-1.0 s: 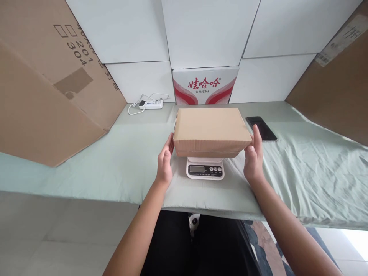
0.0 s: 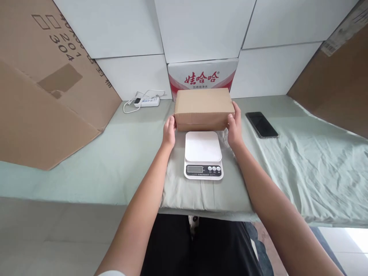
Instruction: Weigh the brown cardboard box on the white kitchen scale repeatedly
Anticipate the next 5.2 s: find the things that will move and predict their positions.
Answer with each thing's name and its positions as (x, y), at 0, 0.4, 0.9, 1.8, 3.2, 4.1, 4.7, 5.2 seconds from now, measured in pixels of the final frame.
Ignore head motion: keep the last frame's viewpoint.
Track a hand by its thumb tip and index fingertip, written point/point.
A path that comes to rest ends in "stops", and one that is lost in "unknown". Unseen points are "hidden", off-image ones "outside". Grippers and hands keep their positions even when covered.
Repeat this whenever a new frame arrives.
small brown cardboard box: (204, 110) (205, 112) (205, 112) (208, 129) (215, 91) (205, 112) (206, 108) (210, 127)
left hand: (171, 115)/(179, 114) (170, 114)/(176, 113) (175, 116)/(184, 115) (166, 150)/(176, 135) (160, 111)/(178, 100) (163, 114)/(171, 110) (168, 115)/(181, 109) (163, 147)/(180, 133)
right hand: (228, 115)/(230, 101) (231, 114)/(235, 103) (228, 117)/(228, 100) (240, 142)/(242, 121) (252, 112)/(259, 81) (235, 114)/(236, 98) (231, 116)/(229, 100) (239, 146)/(243, 119)

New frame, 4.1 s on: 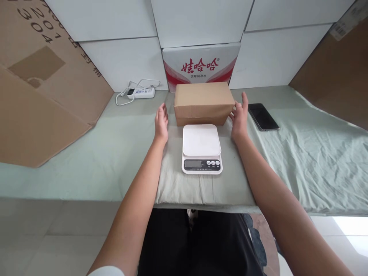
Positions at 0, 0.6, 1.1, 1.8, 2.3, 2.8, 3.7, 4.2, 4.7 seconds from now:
small brown cardboard box: (204, 103) (205, 100) (209, 120) stops
left hand: (159, 106)/(167, 102) (164, 106)/(178, 101) (159, 141)/(178, 126) (136, 140)/(146, 118) (143, 139)/(151, 119) (147, 139)/(156, 118) (153, 134)/(162, 117) (158, 109)/(157, 127) (161, 112)/(154, 131)
right hand: (236, 105)/(237, 88) (232, 107)/(229, 90) (240, 139)/(245, 111) (274, 133)/(274, 111) (241, 153)/(252, 134) (210, 160)/(228, 149) (265, 122)/(262, 127) (238, 120)/(250, 128) (238, 119)/(252, 129)

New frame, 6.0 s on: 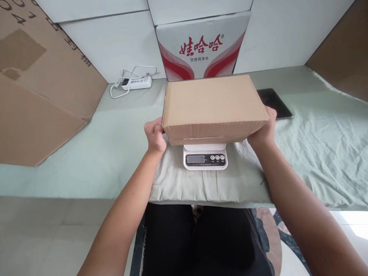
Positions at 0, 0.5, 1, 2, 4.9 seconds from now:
small brown cardboard box: (213, 110) (211, 102) (215, 68) (206, 90) (206, 90)
left hand: (161, 121)/(154, 135) (155, 111)/(163, 106) (157, 92)/(173, 84) (149, 94)/(160, 89) (154, 132)/(165, 114)
right hand: (247, 108)/(266, 120) (268, 100)/(243, 103) (265, 89)/(248, 63) unknown

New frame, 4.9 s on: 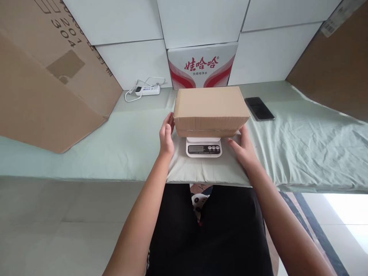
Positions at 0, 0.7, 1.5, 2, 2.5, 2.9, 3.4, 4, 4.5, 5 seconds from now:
small brown cardboard box: (210, 112) (211, 111) (202, 86) (204, 94) (205, 95) (204, 96) (214, 104) (212, 110) (212, 110) (215, 72)
left hand: (166, 123)/(173, 112) (169, 122)/(176, 112) (170, 96)/(176, 90) (172, 99)/(182, 99) (169, 99)/(177, 98) (174, 100)/(185, 99) (177, 121)/(183, 108) (175, 129)/(181, 117) (174, 128)/(180, 116) (166, 98)/(177, 89)
right hand: (226, 140)/(234, 119) (221, 140)/(226, 127) (212, 101)/(232, 75) (213, 103)/(226, 82) (211, 105)/(221, 83) (219, 102)/(228, 84) (235, 125)/(254, 98) (235, 128)/(244, 108) (242, 127)/(248, 106) (249, 92)/(252, 64)

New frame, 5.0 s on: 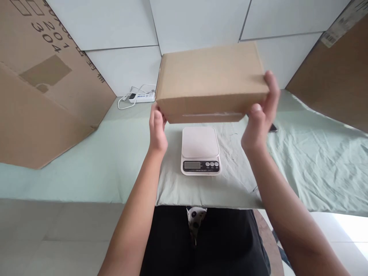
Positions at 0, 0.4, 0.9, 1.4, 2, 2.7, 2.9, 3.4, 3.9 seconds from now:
small brown cardboard box: (212, 84) (202, 104) (203, 107) (204, 108) (203, 107) (209, 107) (209, 120) (210, 125) (210, 125)
left hand: (155, 113)/(170, 101) (169, 111)/(177, 108) (171, 111)/(179, 111) (155, 108)/(167, 106) (172, 110)/(181, 110) (171, 128)/(177, 114) (169, 141)/(177, 126) (167, 145)/(172, 128) (168, 145)/(177, 130)
right hand: (252, 109)/(254, 76) (226, 112)/(230, 95) (224, 114)/(228, 98) (244, 108)/(249, 97) (222, 116)/(226, 101) (231, 126)/(240, 102) (232, 139)/(244, 115) (235, 142)/(247, 120) (235, 142)/(246, 118)

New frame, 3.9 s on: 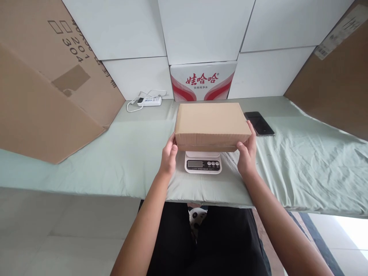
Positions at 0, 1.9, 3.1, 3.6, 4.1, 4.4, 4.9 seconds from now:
small brown cardboard box: (212, 127) (205, 110) (210, 129) (210, 129) (210, 91) (207, 108) (204, 111)
right hand: (235, 143)/(244, 121) (219, 117)/(222, 105) (238, 144)/(242, 123) (245, 145)/(246, 123) (240, 107)/(242, 84) (226, 112)/(228, 98) (226, 115)/(228, 103)

